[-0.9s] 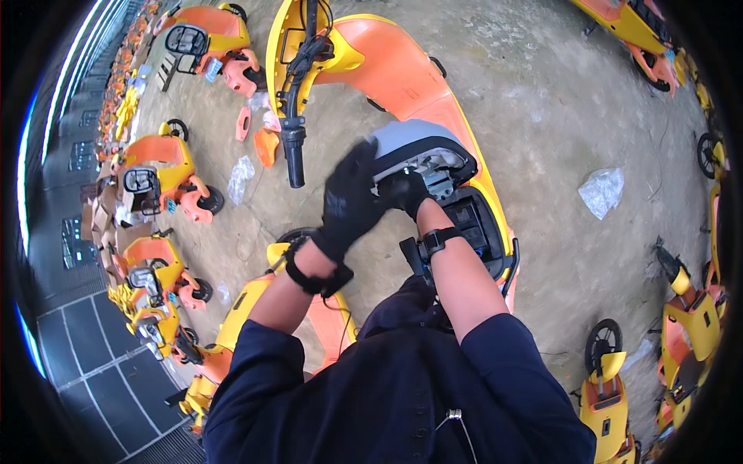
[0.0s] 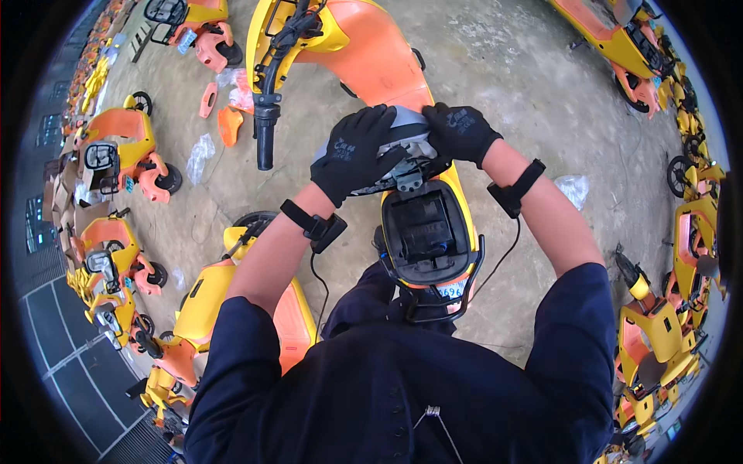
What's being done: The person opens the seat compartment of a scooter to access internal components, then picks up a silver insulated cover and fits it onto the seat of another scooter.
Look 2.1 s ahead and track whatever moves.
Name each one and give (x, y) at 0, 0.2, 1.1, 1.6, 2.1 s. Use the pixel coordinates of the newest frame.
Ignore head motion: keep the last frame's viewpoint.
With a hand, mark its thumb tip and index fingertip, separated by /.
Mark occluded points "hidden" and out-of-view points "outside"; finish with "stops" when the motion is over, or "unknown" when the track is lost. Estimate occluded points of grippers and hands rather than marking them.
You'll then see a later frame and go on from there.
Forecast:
silver and gray insulated seat cover: (404, 121) (396, 120) (367, 129) (414, 224) (433, 234)
hinged scooter seat: (403, 151) (392, 154) (376, 168) hidden hidden
left hand: (396, 151)/(392, 114) (401, 152)/(392, 116) (327, 142)/(325, 128) (367, 241)/(385, 230) (390, 250)/(400, 249)
right hand: (433, 139)/(432, 123) (428, 139)/(424, 131) (408, 142)/(411, 110) (480, 230)/(482, 225) (500, 242)/(490, 245)

